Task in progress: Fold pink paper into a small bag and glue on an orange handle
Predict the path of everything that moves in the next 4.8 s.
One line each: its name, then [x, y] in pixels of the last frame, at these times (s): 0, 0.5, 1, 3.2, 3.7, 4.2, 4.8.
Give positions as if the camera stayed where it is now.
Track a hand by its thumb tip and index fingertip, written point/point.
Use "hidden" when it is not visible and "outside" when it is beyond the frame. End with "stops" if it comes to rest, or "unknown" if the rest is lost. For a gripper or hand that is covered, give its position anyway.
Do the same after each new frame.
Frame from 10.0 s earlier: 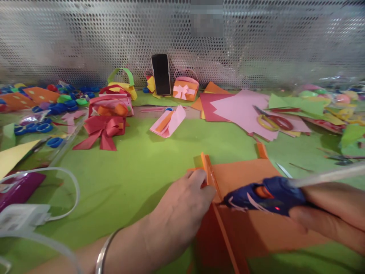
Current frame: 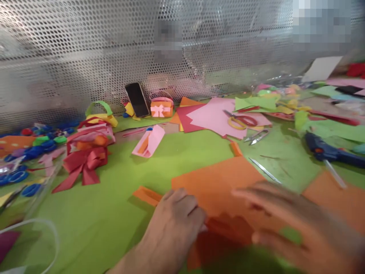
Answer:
long folded orange paper strip: [212, 227] [209, 222] [207, 228] [199, 184] [200, 177] [206, 171] [204, 184]
left hand: [206, 219]/[201, 225] [193, 220]/[197, 212] [190, 226]/[188, 221] [181, 198]/[181, 205] [170, 189]/[169, 194] [164, 185]/[165, 186] [174, 187]/[178, 187]
right hand: [260, 203]/[244, 175] [242, 219]/[224, 201] [232, 228]/[214, 206] [210, 174]/[191, 156] [223, 163]/[204, 151] [218, 160]/[200, 144] [210, 178]/[191, 161]

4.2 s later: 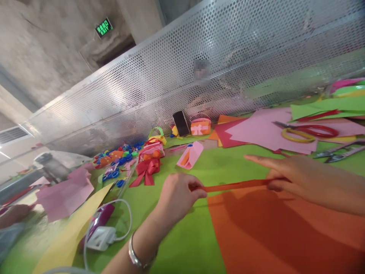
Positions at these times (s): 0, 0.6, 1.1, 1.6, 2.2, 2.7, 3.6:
long folded orange paper strip: [251, 184] [248, 198] [246, 192] [244, 203] [250, 204] [219, 220] [195, 217]
left hand: [204, 191]/[205, 192] [214, 193]/[218, 194] [220, 183]/[210, 169] [194, 166]/[200, 170] [197, 172]/[198, 170] [213, 183]/[217, 181] [207, 173]/[211, 178]
right hand: [269, 175]/[241, 155] [256, 191]/[231, 172] [248, 188]/[235, 167] [252, 212]/[231, 185] [247, 207]/[236, 179] [246, 190]/[250, 195] [252, 193]/[246, 187]

